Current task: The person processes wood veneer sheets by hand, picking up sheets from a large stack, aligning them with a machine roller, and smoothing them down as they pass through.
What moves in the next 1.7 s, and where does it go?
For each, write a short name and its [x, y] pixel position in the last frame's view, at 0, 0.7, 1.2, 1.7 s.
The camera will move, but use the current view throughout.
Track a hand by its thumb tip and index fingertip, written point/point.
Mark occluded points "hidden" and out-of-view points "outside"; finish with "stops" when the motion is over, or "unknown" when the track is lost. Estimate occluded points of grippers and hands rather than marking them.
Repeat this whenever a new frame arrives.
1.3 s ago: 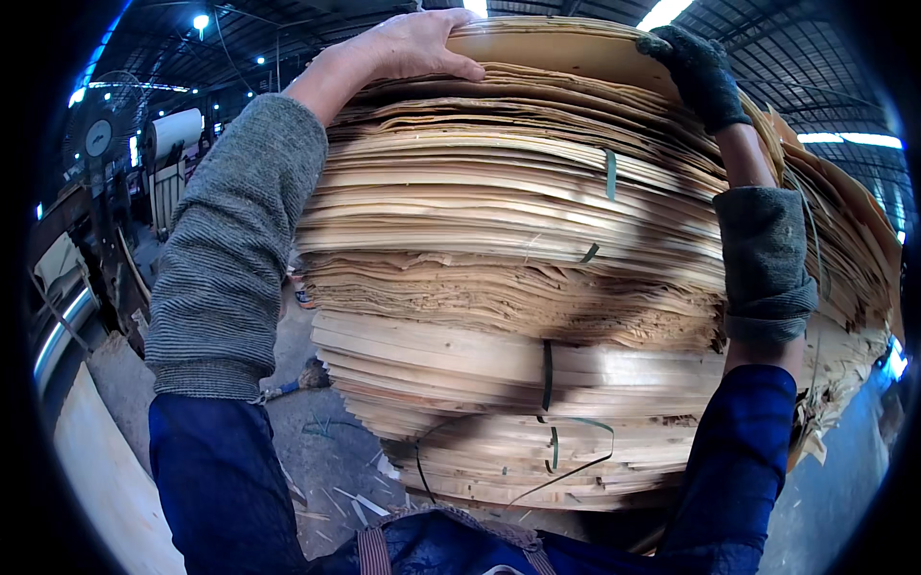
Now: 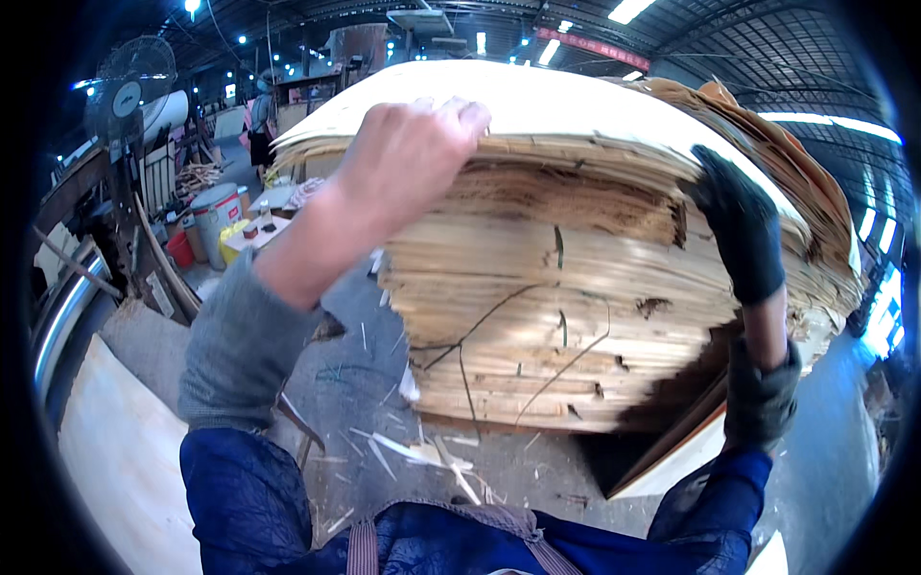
bundle of pale wood veneer sheets: [540, 115] [518, 308] [505, 309] [439, 319]
left hand: [445, 131]/[463, 112] [408, 521]/[403, 491] [327, 370]/[336, 353] [373, 562]/[345, 532]
right hand: [698, 187]/[696, 152] [685, 492]/[662, 470] [628, 508]/[609, 498] [597, 479]/[577, 479]

